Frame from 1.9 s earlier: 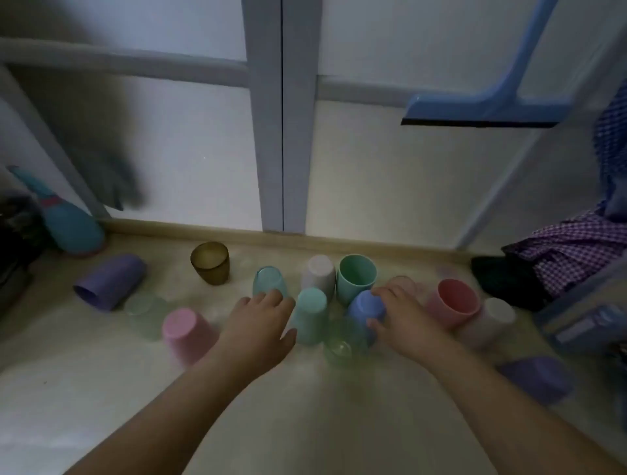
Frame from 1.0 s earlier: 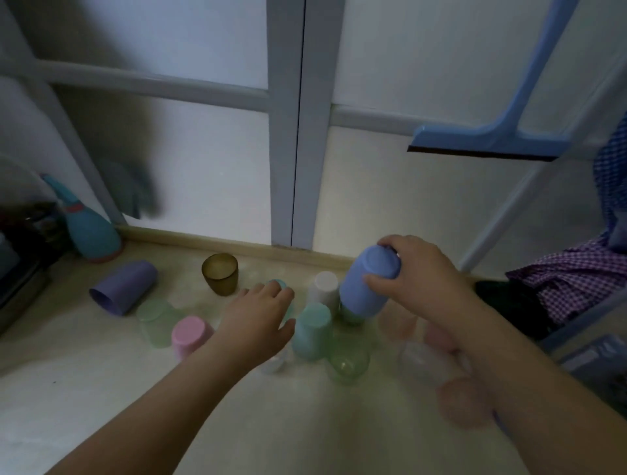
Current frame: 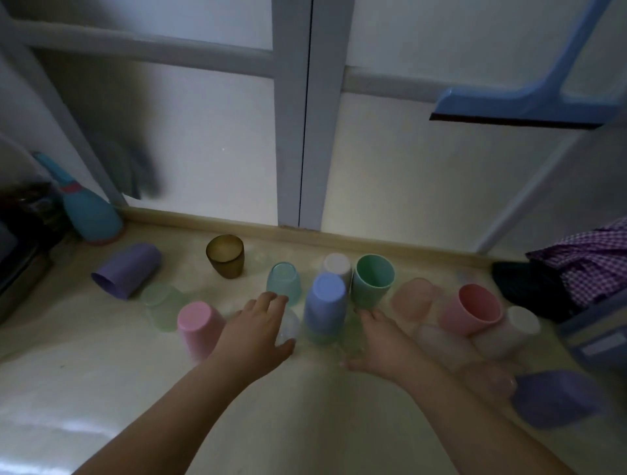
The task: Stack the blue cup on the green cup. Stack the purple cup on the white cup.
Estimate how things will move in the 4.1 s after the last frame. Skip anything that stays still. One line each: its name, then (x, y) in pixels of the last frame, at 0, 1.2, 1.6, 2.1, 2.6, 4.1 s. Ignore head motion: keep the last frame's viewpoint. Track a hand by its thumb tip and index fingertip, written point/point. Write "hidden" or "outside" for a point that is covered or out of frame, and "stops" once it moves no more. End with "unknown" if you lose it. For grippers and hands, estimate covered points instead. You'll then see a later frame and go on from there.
purple plastic cup: (556, 399) (556, 399) (556, 399) (614, 407) (614, 393) (392, 261)
white plastic cup: (507, 332) (507, 332) (507, 332) (507, 332) (507, 332) (337, 218)
transparent green cup: (353, 336) (290, 380) (298, 372) stops
clear frosted cup: (288, 326) (253, 351) (250, 351) stops
left hand: (300, 335)/(289, 288) (273, 358)/(264, 305) (336, 304)/(335, 264) (490, 359)/(492, 323) (521, 352)/(520, 322) (355, 228)/(343, 179)
right hand: (336, 367)/(354, 306) (282, 419)/(288, 336) (364, 356)/(377, 312) (561, 403)/(592, 367) (562, 390)/(584, 358) (379, 270)/(389, 221)

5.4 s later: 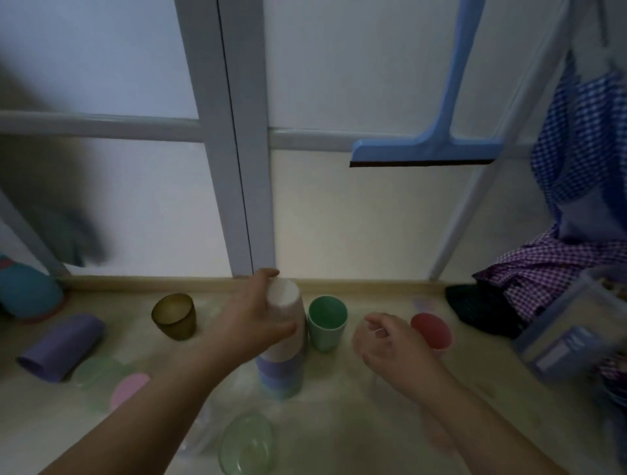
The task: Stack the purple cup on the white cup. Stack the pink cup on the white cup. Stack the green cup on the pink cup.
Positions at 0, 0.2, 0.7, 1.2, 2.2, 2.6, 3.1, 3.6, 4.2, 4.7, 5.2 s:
white plastic cup: (283, 318) (281, 343) stops
pink plastic cup: (431, 333) (431, 333) (429, 337) (437, 309) (284, 252) (279, 302) (280, 319) stops
mint green plastic cup: (326, 322) (326, 322) (326, 322) (326, 322) (326, 322) (326, 322) (326, 322) (328, 302) (293, 189) (255, 212) (277, 275)
left hand: (301, 317)/(282, 267) (333, 283)/(319, 231) (417, 339)/(406, 305) (412, 323)/(399, 287) (288, 247)/(268, 191) (293, 296)/(283, 242) (284, 234)/(281, 220) (245, 244)/(246, 231) (293, 223)/(261, 161) (261, 211)/(222, 144) (290, 280)/(267, 216)
right hand: (360, 351)/(360, 315) (383, 334)/(382, 301) (419, 354)/(439, 302) (431, 316)/(436, 295) (341, 240)/(345, 219) (327, 276)/(331, 248) (327, 318)/(335, 277) (323, 317)/(320, 275) (303, 184)/(319, 146) (309, 181)/(318, 170) (305, 248)/(309, 227)

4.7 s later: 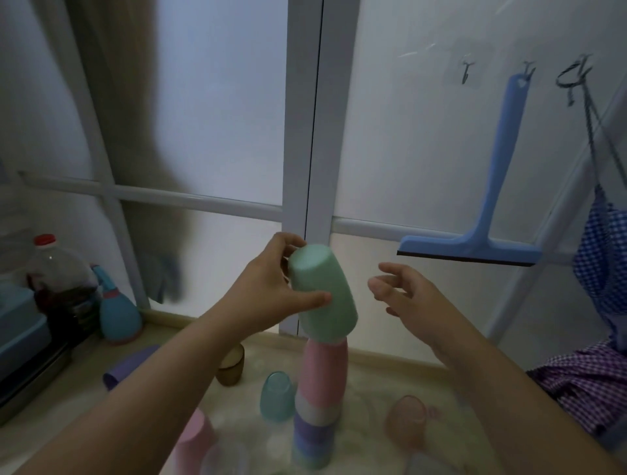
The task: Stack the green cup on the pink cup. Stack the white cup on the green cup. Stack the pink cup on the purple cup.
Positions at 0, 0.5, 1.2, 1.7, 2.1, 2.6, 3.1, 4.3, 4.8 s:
mint green plastic cup: (324, 293) (328, 342) (322, 360) stops
white plastic cup: hidden hidden hidden (330, 389) (343, 375) (383, 280) (330, 319) hidden hidden
left hand: (330, 294)/(309, 243) (340, 349)/(327, 292) (281, 319)/(279, 305) (278, 338)/(273, 327) (278, 340)/(278, 328) (288, 309)/(285, 293) (247, 319)/(248, 305) (133, 363)/(122, 344) (138, 368)/(130, 362)
right hand: (368, 278)/(372, 263) (355, 324)/(359, 305) (352, 371)/(348, 350) (332, 396)/(315, 365) (351, 382)/(332, 351) (384, 276)/(388, 242) (327, 314)/(330, 279) (170, 352)/(177, 333) (170, 358)/(175, 341)

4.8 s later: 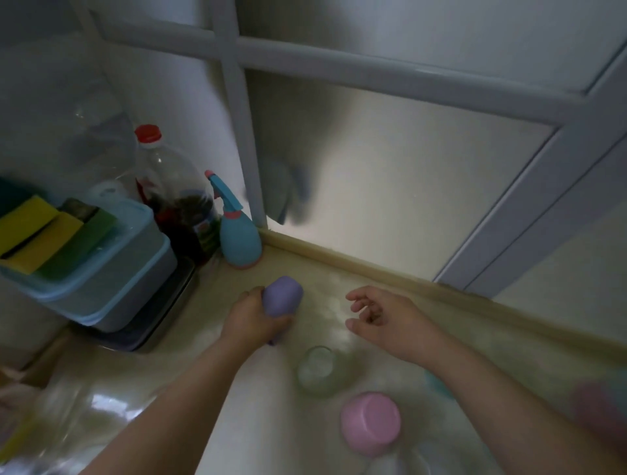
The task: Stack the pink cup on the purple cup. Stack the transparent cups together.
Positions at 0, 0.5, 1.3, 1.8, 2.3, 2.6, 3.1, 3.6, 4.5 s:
pink plastic cup: (370, 423) (369, 420) (451, 395) hidden outside outside stops
purple plastic cup: (280, 302) (288, 355) (356, 367) outside outside hidden outside outside outside
left hand: (290, 319)/(271, 302) (306, 387)/(283, 330) (396, 431)/(343, 323) outside outside unknown
right hand: (343, 324)/(343, 300) (371, 449)/(364, 364) (472, 461)/(480, 363) unknown

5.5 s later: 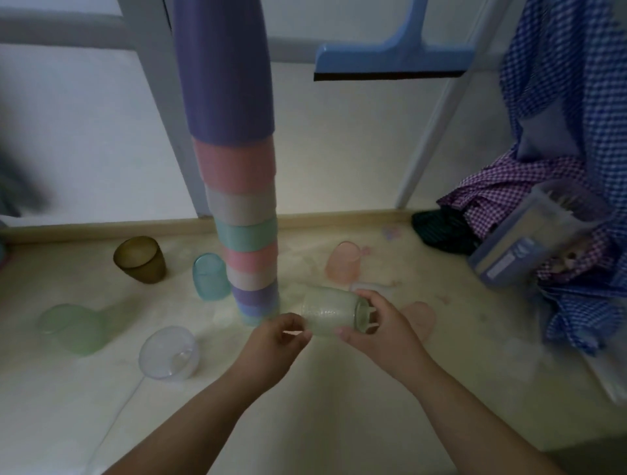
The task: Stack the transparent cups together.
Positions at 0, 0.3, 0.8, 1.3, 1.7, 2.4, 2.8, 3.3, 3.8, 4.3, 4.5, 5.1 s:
transparent green cup: (333, 311) (316, 320) (317, 331) (322, 342) stops
clear frosted cup: (169, 354) (169, 354) (169, 354) (175, 349) (170, 350) (312, 323) (321, 323) (321, 329) (320, 335) stops
transparent pink cup: (417, 321) (417, 321) (417, 321) (417, 321) (417, 321) (417, 321) (417, 321) (405, 328) (410, 322) (415, 305) (413, 297) (328, 304)
transparent pink cup: (344, 262) (344, 262) (344, 262) (344, 262) (344, 262) (344, 262) (344, 262) (344, 262) (348, 263) (345, 263) (354, 245) (289, 277)
left hand: (309, 332)/(311, 333) (274, 342)/(276, 332) (230, 352)/(229, 333) (199, 366)/(167, 316) (184, 362)/(157, 320) (277, 350)/(273, 315) (282, 332)/(281, 307) (370, 308)/(364, 279) (366, 274)/(359, 247) (358, 266)/(352, 238) (374, 254)/(368, 214) (311, 288)/(289, 236)
right hand: (333, 332)/(346, 295) (316, 335)/(322, 299) (321, 348)/(317, 310) (259, 355)/(259, 315) (204, 383)/(210, 322) (303, 336)/(313, 284) (313, 335)/(318, 292) (404, 326)/(413, 283) (422, 322)/(418, 290) (428, 301)/(423, 273) (421, 300)/(421, 259) (325, 315)/(320, 272)

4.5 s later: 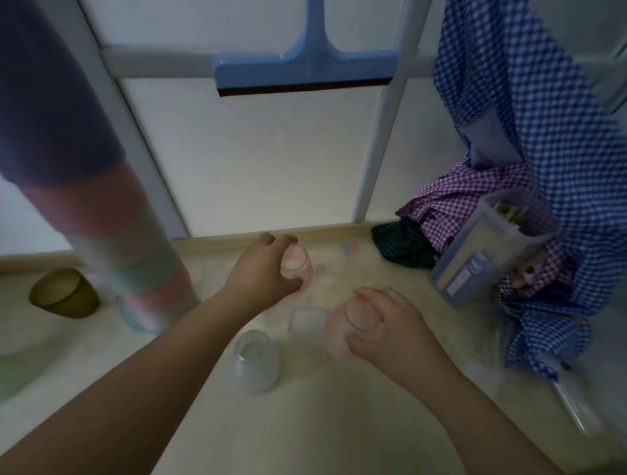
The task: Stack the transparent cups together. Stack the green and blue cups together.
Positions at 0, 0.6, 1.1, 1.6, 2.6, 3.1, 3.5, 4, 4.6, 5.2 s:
transparent pink cup: (351, 325) (254, 338) (255, 358) stops
transparent pink cup: (295, 267) (195, 315) (217, 304) (255, 337) (247, 344) stops
clear frosted cup: (309, 325) (309, 325) (309, 325) (309, 325) (310, 292) (251, 312) (244, 324) (257, 322) stops
transparent pale green cup: outside outside outside outside outside outside outside outside outside (14, 344)
transparent blue cup: (128, 313) (128, 313) (128, 313) (128, 313) (128, 313) (128, 313) (128, 313) (128, 313) (128, 313) (116, 307)
left hand: (303, 281)/(298, 236) (189, 339)/(167, 278) (214, 327)/(191, 256) (260, 352)/(243, 295) (175, 352)/(169, 330) (144, 360)/(141, 337) (96, 359)/(96, 332) outside outside outside
right hand: (346, 334)/(351, 286) (233, 359)/(233, 307) (248, 359)/(257, 302) (311, 366)/(313, 328) (294, 315)/(308, 276) (226, 349)/(231, 289) (175, 338)/(182, 274) (4, 395)/(19, 350) (20, 350)/(40, 307) (108, 316)/(133, 282)

